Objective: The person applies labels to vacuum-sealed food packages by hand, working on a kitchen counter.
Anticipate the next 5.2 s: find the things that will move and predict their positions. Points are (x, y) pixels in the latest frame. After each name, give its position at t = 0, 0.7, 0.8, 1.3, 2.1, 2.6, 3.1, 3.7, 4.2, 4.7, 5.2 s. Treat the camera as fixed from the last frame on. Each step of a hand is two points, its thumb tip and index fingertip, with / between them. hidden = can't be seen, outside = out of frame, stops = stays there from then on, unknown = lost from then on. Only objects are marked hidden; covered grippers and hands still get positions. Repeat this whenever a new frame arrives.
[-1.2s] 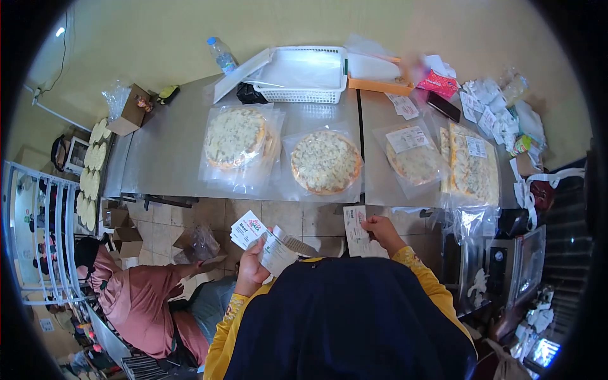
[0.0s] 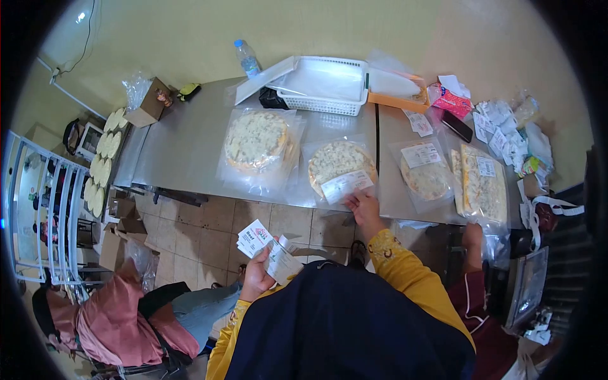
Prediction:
stack of printed labels: (269, 251) (259, 250) (259, 250) (271, 246) (349, 204) (353, 204) (348, 211) (344, 220) (324, 219) (303, 219) (279, 230)
single white product label: (346, 186) (345, 167) (344, 167) (341, 166) (439, 162) stops
round pizza sealed in plastic: (341, 170) (341, 170) (341, 170) (345, 167) (430, 169) stops
left hand: (266, 247)/(277, 239) (261, 247)/(271, 237) (261, 247)/(270, 237) (270, 242)/(278, 231) (347, 198)/(355, 187) (350, 198)/(357, 187) (343, 200)/(356, 194) (337, 208)/(354, 204) (317, 210)/(334, 201) (285, 219)/(319, 206) (259, 229)/(290, 215)
right hand: (356, 189)/(357, 187) (345, 176)/(345, 173) (344, 181)/(343, 175) (373, 156)/(363, 153) (454, 183)/(453, 184) (386, 195)/(384, 192) (379, 205)/(377, 199) (374, 213)/(372, 211) (355, 208)/(355, 205) (311, 232)/(311, 229) (298, 231)/(303, 221)

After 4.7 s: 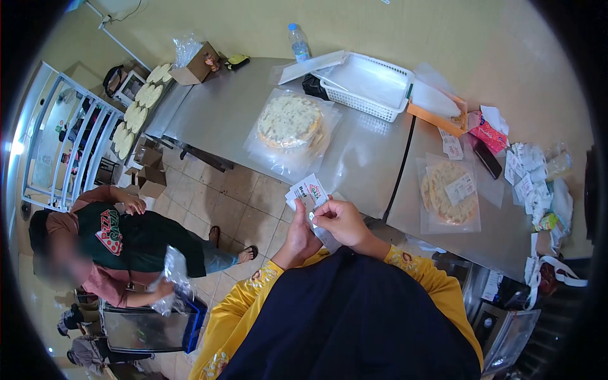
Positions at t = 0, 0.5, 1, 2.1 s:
stack of printed labels: (312, 205) (287, 209) (254, 218) (247, 194)
left hand: (295, 200)/(330, 197) (268, 203)/(301, 198) (256, 215)/(269, 206) (249, 198)/(254, 189)
right hand: (316, 219)/(316, 216) (304, 214)/(311, 207) (272, 223)/(277, 218) (258, 188)/(260, 180)

